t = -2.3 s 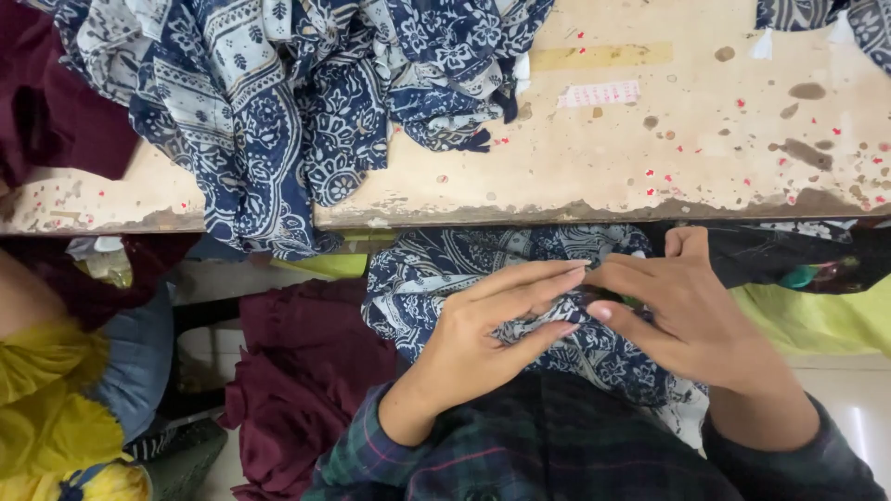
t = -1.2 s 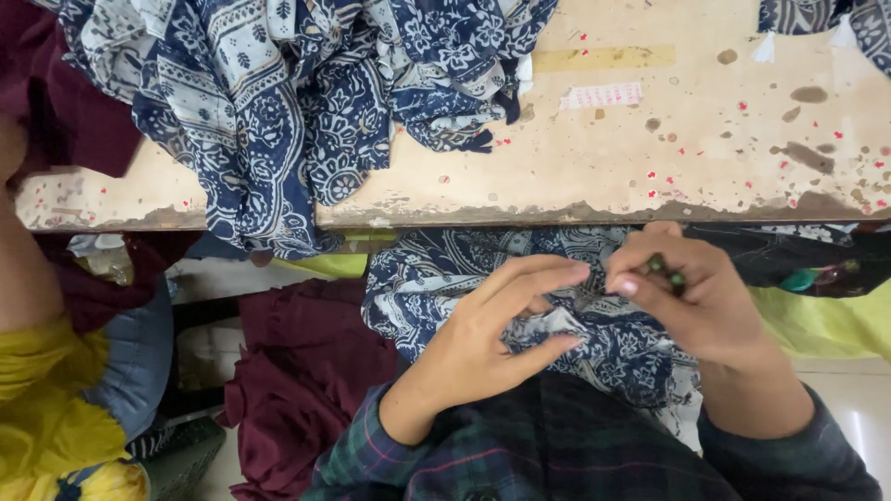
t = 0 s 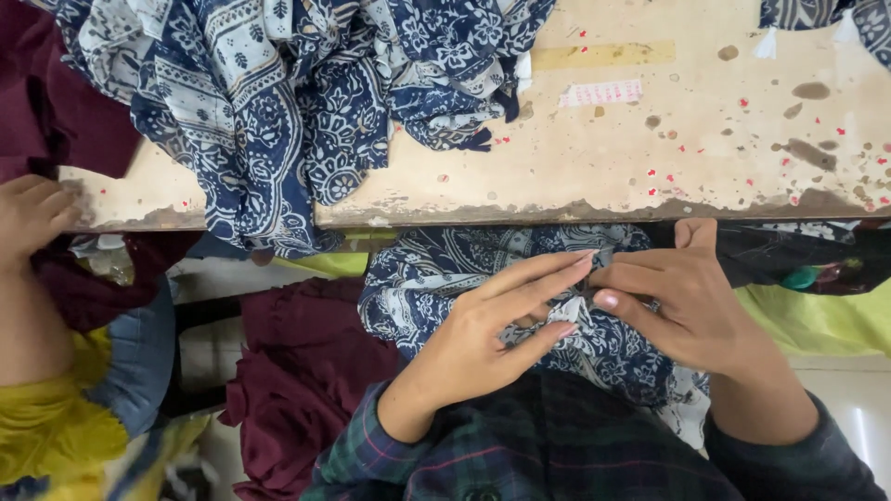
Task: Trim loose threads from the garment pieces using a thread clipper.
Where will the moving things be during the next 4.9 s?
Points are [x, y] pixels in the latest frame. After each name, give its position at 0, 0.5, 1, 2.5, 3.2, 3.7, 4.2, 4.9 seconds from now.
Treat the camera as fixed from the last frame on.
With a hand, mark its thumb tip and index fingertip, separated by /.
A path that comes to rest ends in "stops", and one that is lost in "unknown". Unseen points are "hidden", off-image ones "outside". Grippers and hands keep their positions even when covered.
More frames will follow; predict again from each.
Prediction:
green thread clipper: [626, 295] [638, 299] [674, 289] [666, 299] [674, 291] [818, 226] [767, 244] [696, 267]
left hand: [568, 325]/[588, 264] [461, 244]/[372, 197] [567, 332]/[527, 324] [599, 319]/[561, 309] [598, 325]/[573, 298] [605, 351]/[629, 302] [597, 347]/[615, 278] [603, 350]/[624, 285]
right hand: [599, 296]/[596, 303] [601, 313]/[598, 315] [628, 296]/[618, 291] [611, 281]/[608, 287] [620, 274]/[620, 278] [796, 176]/[790, 193] unknown

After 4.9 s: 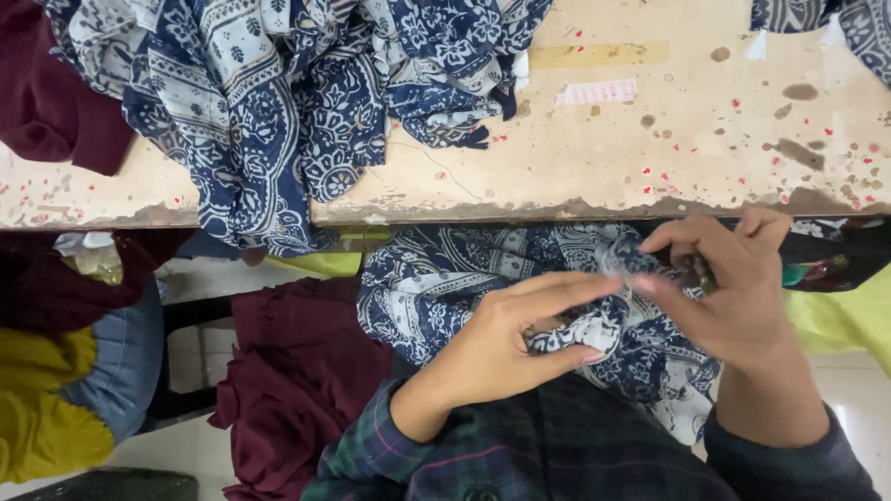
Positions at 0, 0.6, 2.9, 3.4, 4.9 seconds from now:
navy and white patterned garment: [564, 313] [563, 313] [571, 307] [558, 307] [611, 305]
green thread clipper: [689, 271] [647, 306] hidden [664, 356] hidden
left hand: [599, 353]/[621, 288] [598, 349]/[613, 266] [472, 288]/[502, 282] [510, 289]/[501, 286] [471, 311]/[490, 301]
right hand: [638, 281]/[643, 264] [621, 308]/[614, 312] [731, 244]/[742, 218] [617, 308]/[606, 309] unknown

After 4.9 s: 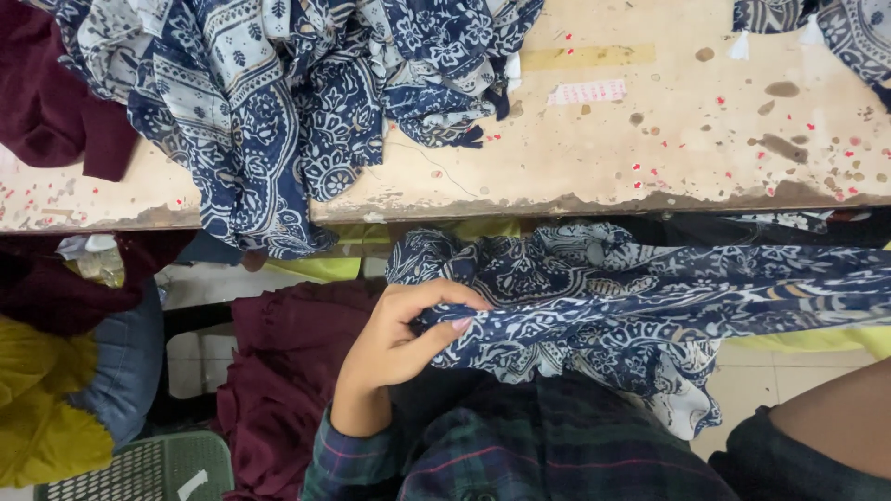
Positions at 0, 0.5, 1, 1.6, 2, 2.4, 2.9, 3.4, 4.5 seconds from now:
navy and white patterned garment: [606, 309] [610, 310] [611, 310] [573, 307] [582, 310] [582, 315] [576, 309] [573, 309] [574, 300]
green thread clipper: hidden hidden hidden [687, 347] [718, 341] [690, 305] [681, 312] [667, 313] [644, 325]
left hand: [469, 317]/[487, 306] [522, 333]/[482, 347] [534, 322]/[489, 328] [512, 304]/[499, 305] [488, 274]/[502, 270] [557, 335]/[513, 333] [562, 331]/[504, 298] [564, 339]/[509, 298] [573, 338]/[517, 309]

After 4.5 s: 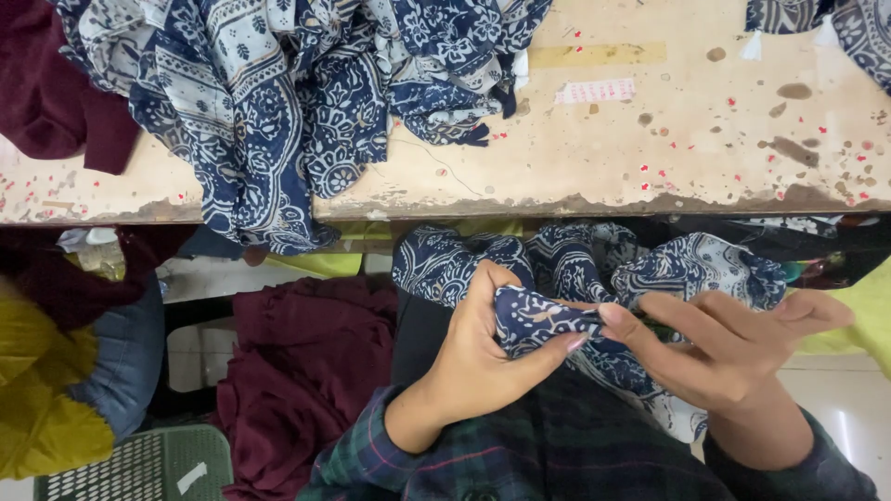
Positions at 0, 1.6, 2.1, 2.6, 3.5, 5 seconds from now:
navy and white patterned garment: [578, 299] [655, 319] [620, 339] [583, 323] [640, 347] [601, 346]
green thread clipper: [647, 326] hidden hidden hidden [828, 280] [710, 314]
left hand: [575, 338]/[520, 308] [479, 278]/[497, 238] [299, 357]/[329, 313] [321, 288]/[320, 276] [602, 338]/[543, 335] [595, 342]/[542, 307]
right hand: [597, 316]/[593, 304] [830, 359]/[821, 334] unknown

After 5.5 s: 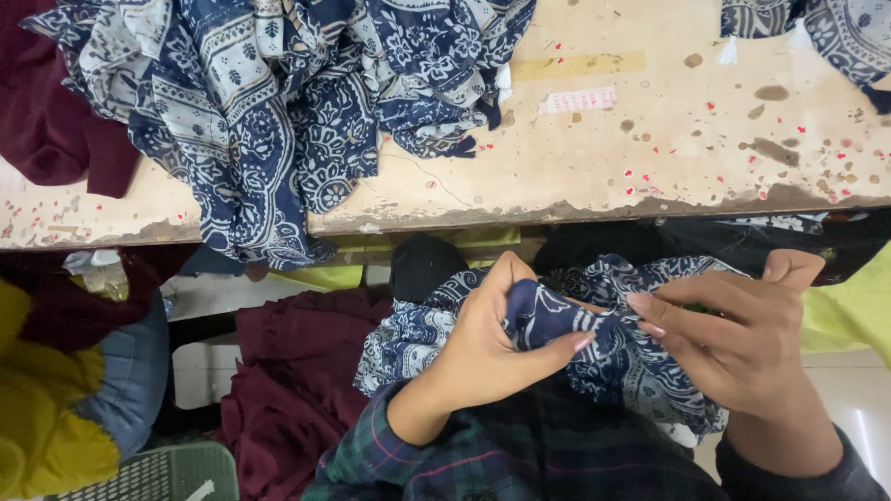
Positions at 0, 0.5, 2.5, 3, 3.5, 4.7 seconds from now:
navy and white patterned garment: [592, 341] [583, 339] [649, 327] [650, 329] [648, 330] [607, 337]
green thread clipper: [689, 313] [660, 318] hidden hidden hidden [623, 299]
left hand: [587, 337]/[532, 309] [588, 336]/[534, 312] [466, 341]/[434, 326] [465, 313]/[442, 324] [513, 310]/[471, 312] [565, 336]/[505, 317]
right hand: [650, 309]/[634, 306] [629, 316]/[614, 297] unknown

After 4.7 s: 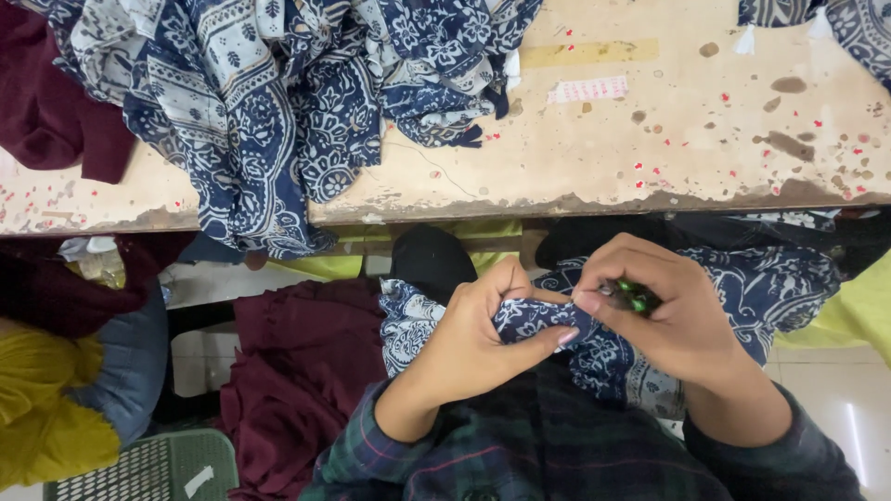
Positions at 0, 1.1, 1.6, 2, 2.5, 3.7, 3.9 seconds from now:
navy and white patterned garment: [613, 334] [609, 325] [617, 319] [616, 315] [597, 331] [595, 332] [605, 320]
green thread clipper: [629, 295] [770, 264] [855, 261] [810, 234] [630, 332] [634, 305] [723, 268]
left hand: [570, 332]/[510, 312] [504, 341]/[495, 329] [487, 307]/[481, 315] [506, 314]/[458, 311] [554, 326]/[495, 298] [554, 325]/[494, 308] [537, 338]/[491, 342]
right hand: [578, 297]/[578, 302] [709, 262]/[703, 267] [795, 253]/[783, 252] [753, 214]/[765, 211] [586, 298]/[576, 294] [592, 329]/[597, 292] [676, 282]/[667, 276]

